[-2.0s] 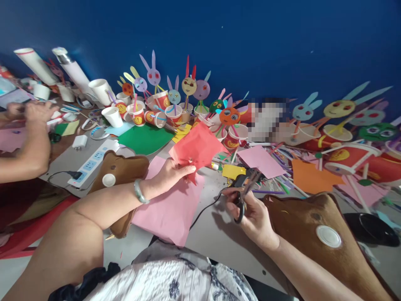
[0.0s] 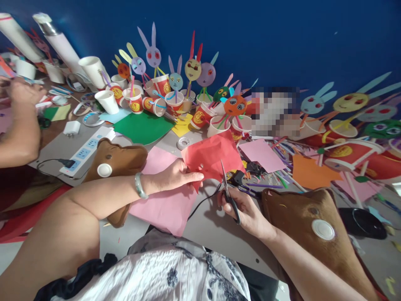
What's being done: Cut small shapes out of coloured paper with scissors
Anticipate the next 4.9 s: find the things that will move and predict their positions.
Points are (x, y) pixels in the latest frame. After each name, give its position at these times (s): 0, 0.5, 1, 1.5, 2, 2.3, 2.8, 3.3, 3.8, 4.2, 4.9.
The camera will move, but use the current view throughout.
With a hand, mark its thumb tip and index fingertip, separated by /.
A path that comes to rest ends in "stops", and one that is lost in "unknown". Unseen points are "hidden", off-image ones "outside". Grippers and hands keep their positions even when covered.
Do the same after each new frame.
red paper sheet: (213, 156) (212, 157) (214, 158) (215, 159) (220, 160) (229, 156) (211, 162) (217, 164) (218, 166) stops
black-handled scissors: (227, 194) (227, 194) (227, 194) (227, 195) (226, 195) (231, 192) (220, 197) (220, 198) (221, 199) (221, 200) (223, 202)
left hand: (206, 176)/(201, 183) (206, 174)/(199, 182) (205, 171)/(198, 179) (205, 171)/(193, 179) (200, 169)/(200, 167) (208, 190)/(208, 185) (211, 185)/(202, 187) (208, 179)/(200, 184) (207, 181)/(199, 186) stops
right hand: (223, 203)/(224, 208) (224, 205)/(225, 210) (224, 205)/(226, 211) (224, 206)/(227, 212) (222, 206)/(226, 212) (224, 204)/(225, 209) (213, 208)/(219, 213) (213, 209)/(221, 215) stops

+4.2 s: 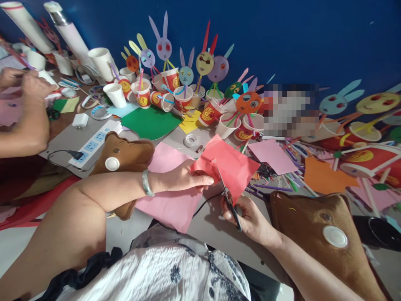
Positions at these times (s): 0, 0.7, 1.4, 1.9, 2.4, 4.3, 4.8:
red paper sheet: (227, 166) (228, 167) (223, 167) (212, 152) (212, 158) (226, 163) (226, 163)
left hand: (215, 182)/(208, 186) (214, 181)/(209, 185) (213, 180)/(208, 183) (208, 164)/(203, 170) (204, 168)/(200, 172) (209, 176)/(207, 179) (212, 179)/(206, 183)

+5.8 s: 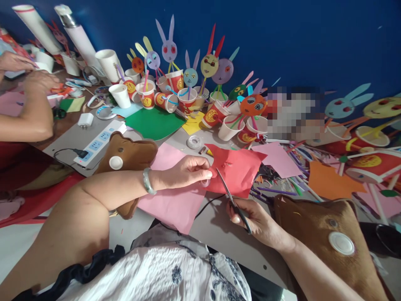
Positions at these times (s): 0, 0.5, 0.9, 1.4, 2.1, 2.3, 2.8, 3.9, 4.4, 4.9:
red paper sheet: (233, 170) (229, 170) (232, 170) (235, 172) (234, 174) (233, 175) (233, 176) (225, 174) (223, 174) (219, 177)

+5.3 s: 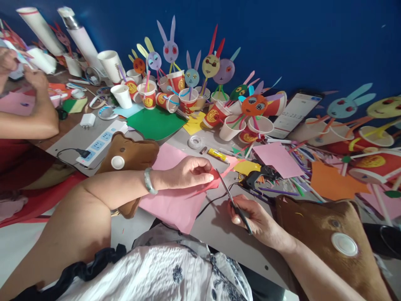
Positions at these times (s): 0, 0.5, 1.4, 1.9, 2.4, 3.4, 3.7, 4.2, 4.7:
red paper sheet: (222, 175) (230, 168) (233, 170) (222, 172) stops
black-handled scissors: (233, 202) (233, 201) (237, 197) (225, 195) (235, 197) (231, 201) stops
small red paper cutout: hidden hidden (213, 172) (212, 162) (214, 164) (215, 173) stops
left hand: (216, 178)/(208, 179) (216, 176)/(209, 175) (213, 175)/(206, 169) (213, 163)/(206, 161) (214, 167)/(206, 162) (215, 172)/(209, 167) (215, 172)/(209, 168) (216, 173)/(209, 168) (217, 178)/(212, 176)
right hand: (229, 215)/(238, 222) (229, 212)/(236, 220) (226, 199)/(241, 212) (226, 201)/(239, 209) (223, 201)/(245, 211) (219, 204)/(239, 214) (220, 205)/(239, 215) stops

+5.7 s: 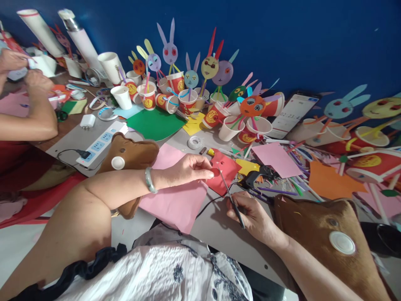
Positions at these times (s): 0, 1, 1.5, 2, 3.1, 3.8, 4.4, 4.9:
red paper sheet: (222, 172) (222, 172) (222, 172) (222, 172) (222, 172) (224, 182) (217, 216) (229, 196)
black-handled scissors: (232, 201) (237, 194) (236, 195) (226, 201) (228, 197) (271, 189) (250, 209) (271, 190)
small red paper cutout: (216, 172) (209, 163) hidden hidden (217, 210) stops
left hand: (216, 176)/(210, 174) (210, 164)/(208, 171) (213, 192)/(211, 195) (217, 205)/(215, 207) (211, 180)/(205, 168) (209, 182)/(209, 176) (224, 192)/(211, 190) (219, 191)/(212, 183)
right hand: (226, 208)/(238, 218) (228, 202)/(236, 213) (225, 201)/(237, 210) (222, 202)/(233, 211) (226, 202)/(239, 211) (244, 192)/(252, 191) (231, 209)/(244, 213) (245, 193)/(251, 197)

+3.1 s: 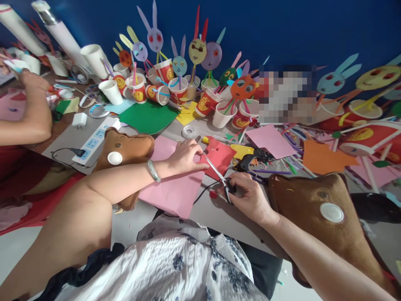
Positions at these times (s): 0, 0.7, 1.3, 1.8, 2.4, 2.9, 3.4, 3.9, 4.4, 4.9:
red paper sheet: (217, 159) (218, 166) (213, 199) (224, 179) (207, 134) (206, 133) (213, 143) (214, 146) (214, 147) (219, 146)
black-handled scissors: (224, 181) (263, 168) (244, 189) (263, 169) (233, 178) (228, 185) (227, 183) stops
left hand: (208, 167)/(200, 156) (203, 168)/(203, 162) (217, 175)/(206, 175) (213, 174)/(206, 168) (203, 139)/(199, 139) (208, 145)/(209, 142) (213, 160)/(213, 153) (214, 164)/(214, 159) (213, 164)/(213, 158) (212, 162)/(212, 163)
right hand: (222, 186)/(235, 193) (237, 174)/(246, 172) (226, 191)/(238, 194) (239, 175)/(245, 179) (221, 189)/(232, 190) (215, 192)/(231, 195) (217, 194)/(224, 198) (218, 194)/(225, 200) stops

